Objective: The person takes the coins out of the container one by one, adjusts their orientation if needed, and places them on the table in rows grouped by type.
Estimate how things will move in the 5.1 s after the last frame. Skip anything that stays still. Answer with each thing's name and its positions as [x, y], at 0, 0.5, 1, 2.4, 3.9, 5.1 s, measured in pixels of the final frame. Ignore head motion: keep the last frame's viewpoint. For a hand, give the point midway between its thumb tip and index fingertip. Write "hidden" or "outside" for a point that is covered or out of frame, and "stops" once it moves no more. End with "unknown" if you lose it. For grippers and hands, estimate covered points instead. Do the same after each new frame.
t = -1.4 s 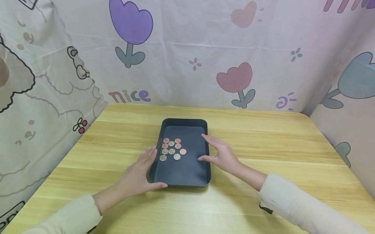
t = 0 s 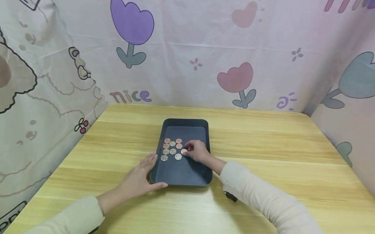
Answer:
copper coin: [184, 151] [185, 153] [186, 154] [223, 148] hidden [221, 148]
right hand: [180, 152] [181, 154] [185, 154] [223, 149] [187, 144] [173, 157]

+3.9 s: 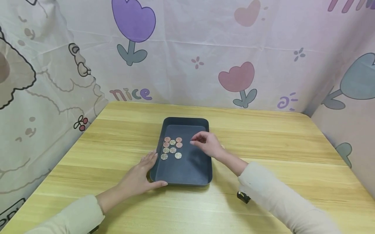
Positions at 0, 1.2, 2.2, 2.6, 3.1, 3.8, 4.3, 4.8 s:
silver coin: [178, 155] [178, 155] [186, 148] [199, 143] [218, 152] [222, 162] stops
right hand: [188, 143] [174, 156] [185, 147] [198, 143] [218, 153] [223, 164] [218, 154] [193, 145]

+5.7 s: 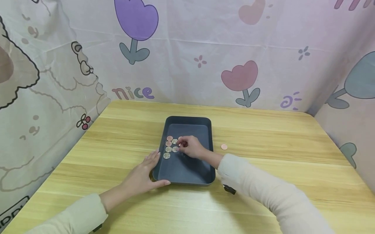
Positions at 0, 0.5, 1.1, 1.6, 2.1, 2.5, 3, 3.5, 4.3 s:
silver coin: [175, 150] [175, 150] [178, 152] [182, 152] [197, 149] [212, 152] [235, 158] [241, 165] [241, 164]
right hand: [173, 148] [170, 150] [174, 152] [180, 150] [196, 148] [213, 152] [234, 159] [241, 165] [230, 154]

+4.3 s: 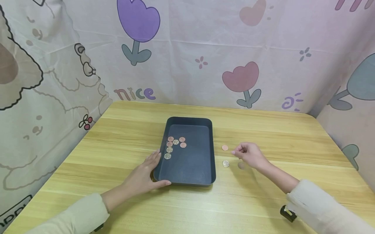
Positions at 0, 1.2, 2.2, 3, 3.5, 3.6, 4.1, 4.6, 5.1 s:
copper coin: [183, 145] [183, 145] [184, 146] [186, 146] [198, 145] [202, 147] [221, 149] [238, 149] [238, 149]
right hand: [231, 155] [182, 143] [180, 146] [185, 145] [197, 145] [202, 146] [221, 148] [238, 149] [239, 150]

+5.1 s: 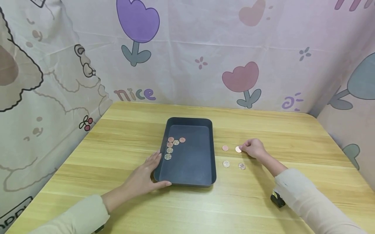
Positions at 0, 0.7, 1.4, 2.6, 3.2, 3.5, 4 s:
silver coin: [168, 157] [168, 157] [168, 157] [168, 157] [174, 159] [180, 157] [199, 148]
right hand: [239, 150] [229, 141] [188, 148] [162, 158] [169, 160] [178, 156] [198, 149]

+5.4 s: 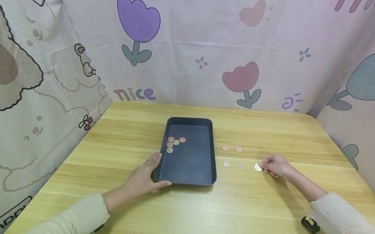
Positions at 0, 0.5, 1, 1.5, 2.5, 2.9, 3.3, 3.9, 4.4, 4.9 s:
copper coin: [182, 140] [182, 140] [182, 140] [182, 140] [182, 140] [182, 140] [182, 140] [185, 144] [189, 145] [195, 145]
right hand: [258, 169] [260, 168] [244, 149] [214, 144] [181, 138] [178, 138] [178, 139] [182, 145] [187, 145] [194, 144]

